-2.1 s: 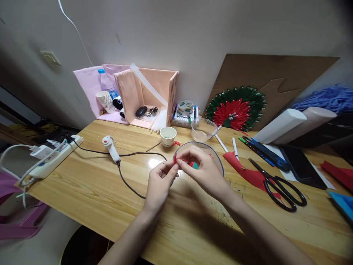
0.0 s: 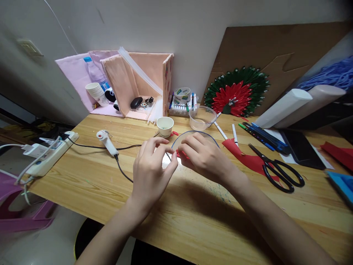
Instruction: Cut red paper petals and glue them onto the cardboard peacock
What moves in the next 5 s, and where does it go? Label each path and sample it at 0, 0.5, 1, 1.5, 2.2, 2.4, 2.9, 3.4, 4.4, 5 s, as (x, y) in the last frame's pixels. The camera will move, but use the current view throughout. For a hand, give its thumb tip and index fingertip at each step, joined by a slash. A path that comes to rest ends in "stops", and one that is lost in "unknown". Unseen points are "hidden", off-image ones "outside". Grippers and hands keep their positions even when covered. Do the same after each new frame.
small red paper petal: (179, 152) hidden hidden hidden (220, 147) (220, 148) (216, 149) stops
left hand: (172, 154)/(174, 153) (171, 153)/(172, 151) (170, 153)/(171, 151) (169, 150)/(170, 143) (212, 155)/(209, 150) (209, 151)/(208, 146) (201, 147)/(202, 145) (201, 148)/(202, 146) stops
right hand: (182, 152)/(180, 156) (181, 151)/(179, 148) (184, 150)/(179, 147) (195, 148)/(194, 149) (226, 146)/(227, 150) (226, 146)/(226, 150) (223, 147)/(223, 151) (220, 145)/(219, 150) stops

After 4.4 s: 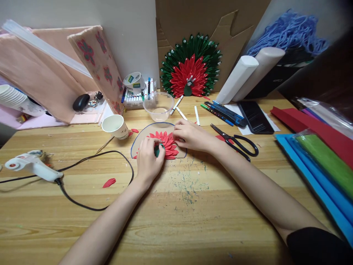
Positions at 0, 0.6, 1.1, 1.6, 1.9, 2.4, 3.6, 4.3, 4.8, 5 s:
right hand: (177, 140)/(178, 142) (178, 138)/(179, 140) (178, 138)/(179, 141) (176, 139)/(176, 142) (175, 140)/(175, 142) (173, 142)/(176, 141) (176, 140)/(176, 142) (176, 135)/(177, 136) (191, 147)/(189, 145) (186, 143)/(184, 141)

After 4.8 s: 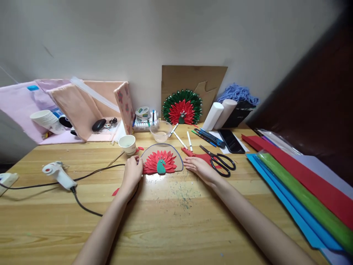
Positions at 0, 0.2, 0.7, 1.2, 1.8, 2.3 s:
right hand: (186, 160)/(185, 159) (183, 157)/(181, 156) (177, 150)/(174, 147) (176, 146)/(178, 145) (176, 147)/(176, 145) (178, 152)/(177, 144)

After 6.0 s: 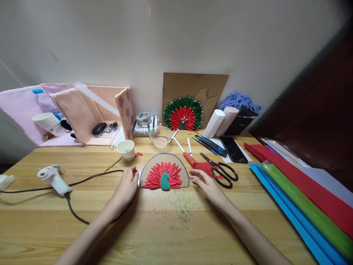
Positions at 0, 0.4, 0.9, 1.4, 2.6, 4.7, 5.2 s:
semicircular cardboard peacock with red petals: (164, 172) (161, 173) (178, 150) (192, 141) (185, 146) (187, 144) (189, 144)
left hand: (140, 171)/(140, 168) (143, 172)/(144, 168) (147, 150)/(158, 152) (203, 163)/(199, 166) (204, 168)/(203, 175) (206, 166)/(200, 173) (202, 165)/(195, 169)
right hand: (192, 176)/(191, 171) (190, 176)/(189, 171) (200, 166)/(200, 169) (209, 163)/(208, 162) (222, 165)/(199, 169) (219, 167)/(207, 174) (219, 166)/(210, 174)

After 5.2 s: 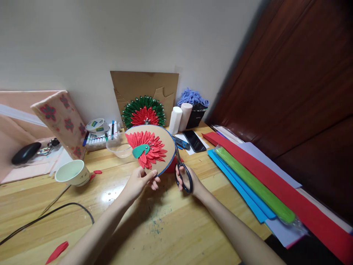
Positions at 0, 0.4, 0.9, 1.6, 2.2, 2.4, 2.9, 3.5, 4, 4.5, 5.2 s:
semicircular cardboard peacock with red petals: (151, 149) (152, 150) (153, 150) (148, 160) (158, 171) (144, 176) (123, 173) (139, 188) (125, 151) (152, 159) (144, 159)
black scissors: (181, 169) (182, 170) (182, 170) (184, 170) (192, 162) (181, 166) (162, 183) (177, 168) (173, 175) (186, 165) (176, 177)
left hand: (162, 172)/(159, 176) (160, 173)/(154, 177) (155, 174)/(152, 183) (172, 178)/(174, 186) (129, 187)/(129, 193) (119, 187)/(118, 200) (96, 193)/(102, 203) (113, 186)/(115, 196) (130, 168)/(126, 155) (145, 171)/(146, 166) (147, 173)/(143, 164)
right hand: (180, 166)/(176, 174) (180, 165)/(177, 175) (180, 165)/(176, 175) (173, 165)/(175, 171) (181, 161)/(183, 164) (170, 163)/(172, 168) (158, 174)/(152, 184) (164, 170)/(168, 166) (165, 170)/(163, 172) (174, 163)/(178, 168) (182, 169)/(159, 179)

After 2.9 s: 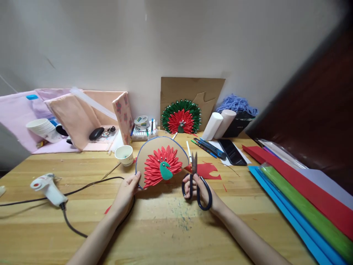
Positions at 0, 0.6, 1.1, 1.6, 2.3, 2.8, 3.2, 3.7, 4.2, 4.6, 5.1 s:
semicircular cardboard peacock with red petals: (162, 163) (175, 179) (169, 144) (189, 157) (182, 155) (181, 157) (182, 157) (184, 156) (181, 152) (183, 152) (180, 150)
black scissors: (195, 183) (213, 173) (211, 178) (226, 172) (214, 181) (211, 183) (213, 180) (214, 179) (213, 176) stops
left hand: (142, 172)/(144, 182) (157, 171)/(155, 180) (173, 160)/(168, 148) (183, 166)/(182, 162) (186, 168)/(180, 160) (186, 170)/(179, 161) (187, 170)/(181, 162) (187, 168)/(183, 161) (183, 165)/(179, 158) (183, 163)/(180, 156) (175, 159)/(173, 151)
right hand: (194, 172)/(185, 181) (200, 171)/(202, 168) (204, 170)/(198, 172) (212, 166)/(215, 173) (224, 174)/(194, 178) (216, 176)/(200, 183) (218, 174)/(200, 184) (219, 173)/(202, 184) (214, 170)/(204, 179) (214, 170)/(205, 179) (213, 171)/(205, 181)

